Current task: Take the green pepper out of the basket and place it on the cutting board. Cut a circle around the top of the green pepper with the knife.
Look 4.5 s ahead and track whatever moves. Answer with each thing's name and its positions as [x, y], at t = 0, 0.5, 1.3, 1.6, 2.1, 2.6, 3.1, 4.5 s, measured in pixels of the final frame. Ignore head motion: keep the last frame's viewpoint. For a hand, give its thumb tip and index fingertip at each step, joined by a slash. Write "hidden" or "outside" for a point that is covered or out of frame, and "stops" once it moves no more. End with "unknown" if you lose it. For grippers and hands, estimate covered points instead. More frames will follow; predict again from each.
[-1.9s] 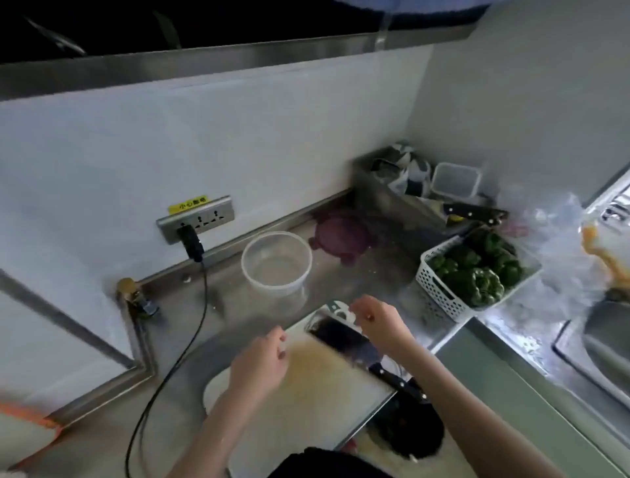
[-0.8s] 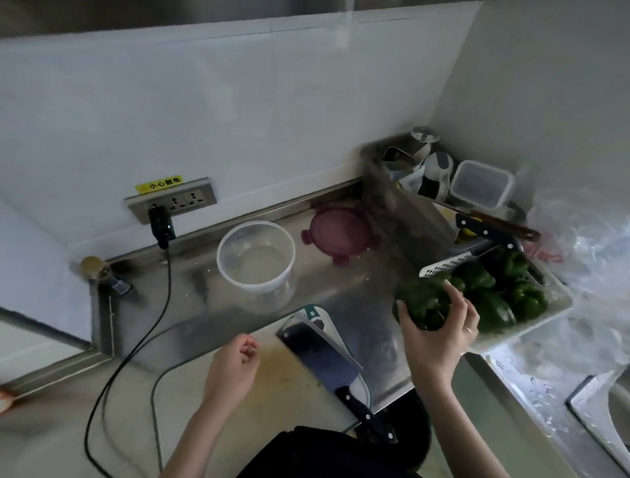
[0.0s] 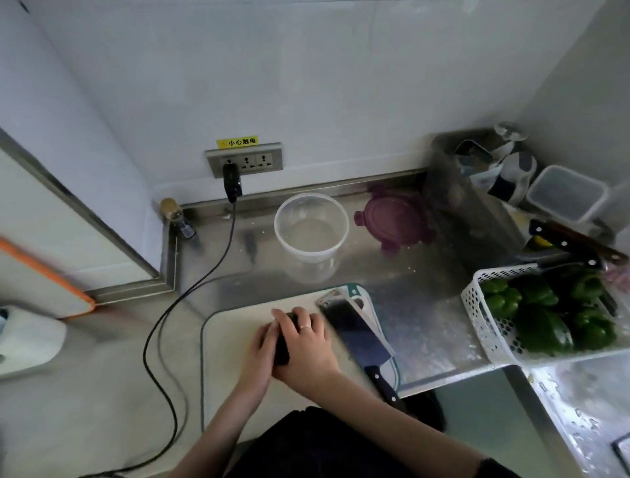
green bell pepper: [285, 338] [276, 337] [276, 339] [272, 337] [285, 336] [292, 330] [289, 326] [287, 322]
cleaver with black handle: [362, 344] [362, 344] [362, 332] [372, 323] [370, 318] [352, 335] [342, 333] [340, 316]
left hand: [276, 319]/[287, 320] [255, 322]/[268, 322] [298, 370]/[271, 316] [293, 370]/[269, 312] [293, 366]/[275, 313] [296, 359]/[279, 306] [305, 353]/[276, 304] [297, 349]/[275, 304]
right hand: [269, 361]/[276, 306] [284, 362]/[287, 296] [382, 402]/[369, 347] [381, 344]/[386, 339] [388, 331]/[398, 347] [370, 340]/[385, 359] [359, 336]/[372, 351] [355, 311]/[367, 328]

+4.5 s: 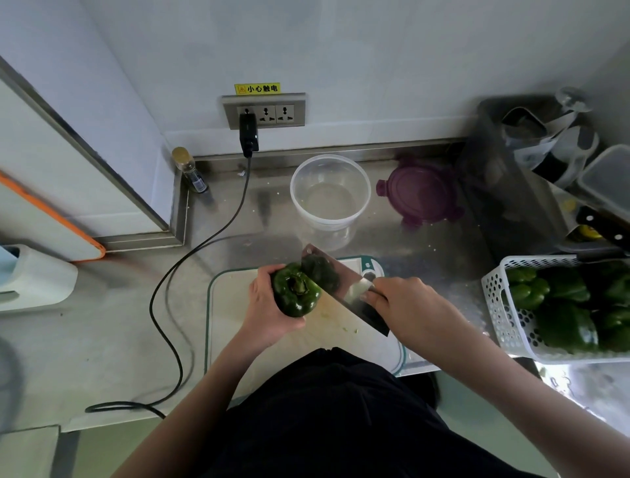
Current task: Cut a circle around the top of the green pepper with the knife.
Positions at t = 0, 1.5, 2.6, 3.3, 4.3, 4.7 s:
green bell pepper: [296, 291] [289, 285] [281, 279] [292, 297] [301, 302] [301, 300]
cleaver with black handle: [352, 291] [345, 292] [330, 284] [342, 281] [364, 313] [357, 315]
left hand: [304, 317]/[285, 270] [303, 313]/[281, 267] [301, 307]/[270, 267] [309, 332]/[274, 279] [311, 327]/[282, 288] [310, 327]/[283, 288]
right hand: [369, 287]/[380, 306] [363, 290]/[372, 304] [345, 286]/[356, 305] [349, 272]/[365, 285] [385, 312]/[395, 329] [375, 316]/[388, 335]

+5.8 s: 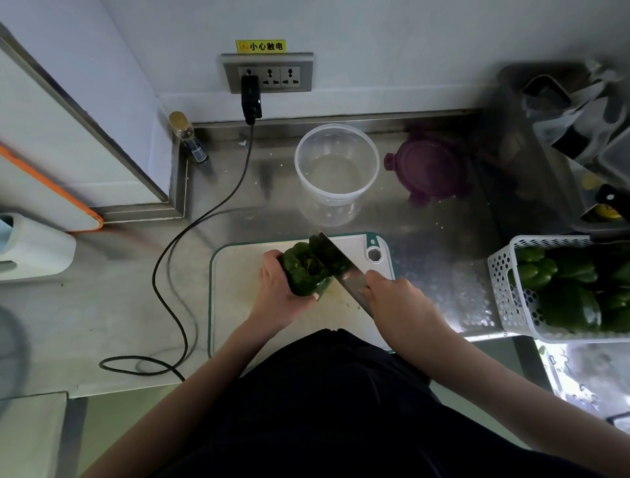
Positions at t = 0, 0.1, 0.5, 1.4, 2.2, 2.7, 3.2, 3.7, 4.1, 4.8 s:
green bell pepper: [305, 269] [308, 268] [304, 266] [303, 278] [312, 277] [319, 270] [318, 266] [313, 266] stops
cleaver with black handle: [352, 278] [354, 276] [351, 275] [370, 264] [366, 290] [371, 297] [364, 284] [350, 274] [349, 278] [359, 289]
left hand: [316, 294]/[287, 259] [318, 292]/[289, 257] [319, 292]/[285, 257] [323, 307]/[282, 254] [328, 303]/[288, 269] [332, 292]/[293, 260] [335, 287]/[294, 254] [330, 288]/[293, 263] [328, 290]/[291, 265] [327, 292]/[292, 266]
right hand: [378, 290]/[377, 293] [382, 290]/[379, 294] [366, 285]/[371, 293] [387, 262]/[403, 282] [383, 300]/[395, 321] [390, 301]/[398, 320] [391, 305]/[388, 310] [370, 291]/[370, 296] [362, 293]/[368, 304] [387, 305]/[388, 316]

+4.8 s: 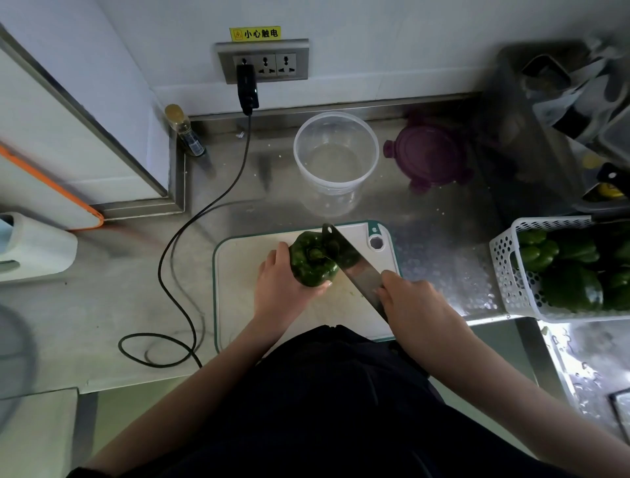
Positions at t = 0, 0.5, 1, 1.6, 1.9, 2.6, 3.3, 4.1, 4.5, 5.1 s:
green bell pepper: [313, 258] [316, 257] [316, 255] [315, 257] [313, 260] [326, 264] [335, 272] [332, 270] [331, 266] [335, 271]
cleaver with black handle: [363, 275] [362, 269] [366, 270] [365, 267] [362, 263] [374, 255] [397, 304] [386, 292] [373, 276] [380, 283]
left hand: [331, 281]/[295, 256] [333, 278]/[296, 255] [336, 276]/[296, 256] [335, 278]/[293, 256] [338, 284]/[293, 266] [344, 297]/[314, 246] [335, 299]/[322, 248] stops
right hand: [391, 290]/[393, 301] [396, 288]/[389, 288] [386, 284]/[391, 291] [388, 276]/[390, 281] [394, 272]/[390, 274] [412, 257]/[411, 267] [418, 303]/[426, 324] [406, 292]/[413, 315] [381, 281]/[388, 297] [393, 290]/[396, 308]

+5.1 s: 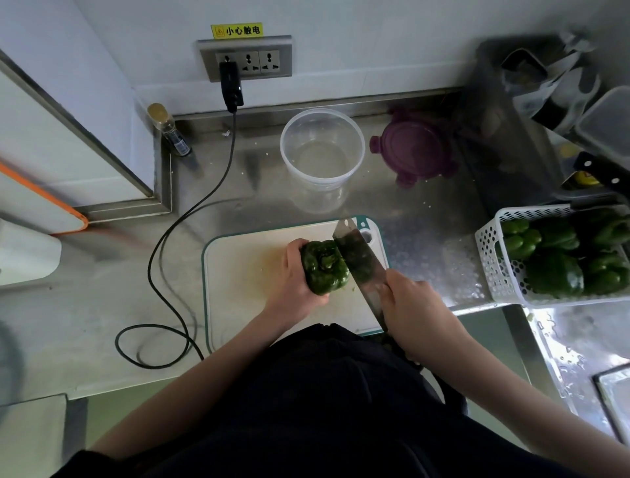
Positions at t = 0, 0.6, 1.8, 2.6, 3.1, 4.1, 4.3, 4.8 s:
green bell pepper: [325, 266] [328, 266] [331, 266] [327, 265] [331, 264] [325, 264] [321, 262] [312, 255]
cleaver with black handle: [368, 275] [384, 284] [377, 277] [375, 280] [375, 282] [369, 292] [378, 289] [378, 265]
left hand: [330, 292]/[308, 245] [330, 293]/[310, 246] [329, 293]/[312, 246] [331, 292]/[308, 248] [331, 294]/[313, 247] [325, 295]/[311, 249] [320, 289]/[310, 242] [307, 288]/[295, 222]
right hand: [382, 281]/[385, 299] [403, 284]/[413, 309] [400, 284]/[400, 303] [383, 274]/[394, 297] [388, 270]/[395, 296] [381, 288]/[386, 301] [392, 283]/[400, 298] [394, 257]/[397, 273]

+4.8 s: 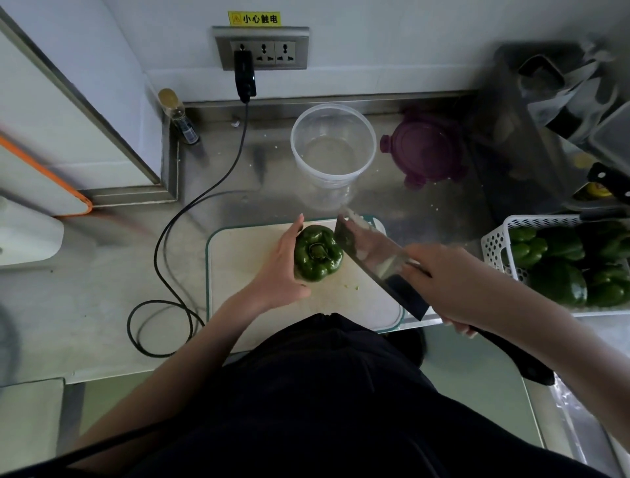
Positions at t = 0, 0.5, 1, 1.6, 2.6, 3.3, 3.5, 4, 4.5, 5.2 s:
green bell pepper: [318, 252] [322, 248] [321, 244] [323, 247] [321, 248] [312, 247] [302, 245] [301, 241] stops
cleaver with black handle: [388, 266] [371, 262] [375, 259] [375, 265] [369, 270] [363, 271] [383, 253] [352, 248] [337, 244] [334, 245]
left hand: [312, 285]/[303, 218] [327, 274]/[314, 224] [327, 272]/[311, 224] [328, 275]/[313, 226] [325, 276]/[310, 227] [314, 276]/[306, 226] [283, 266]/[305, 213] [315, 272]/[289, 223] [313, 266]/[289, 223] [312, 265]/[290, 226]
right hand: [404, 259]/[407, 275] [393, 266]/[399, 279] [403, 269]/[405, 280] [394, 267]/[402, 284] [389, 275]/[395, 290] [377, 267]/[389, 288] [401, 259]/[413, 275] [368, 252]/[381, 267] [362, 252]/[365, 260] [361, 251]/[360, 259]

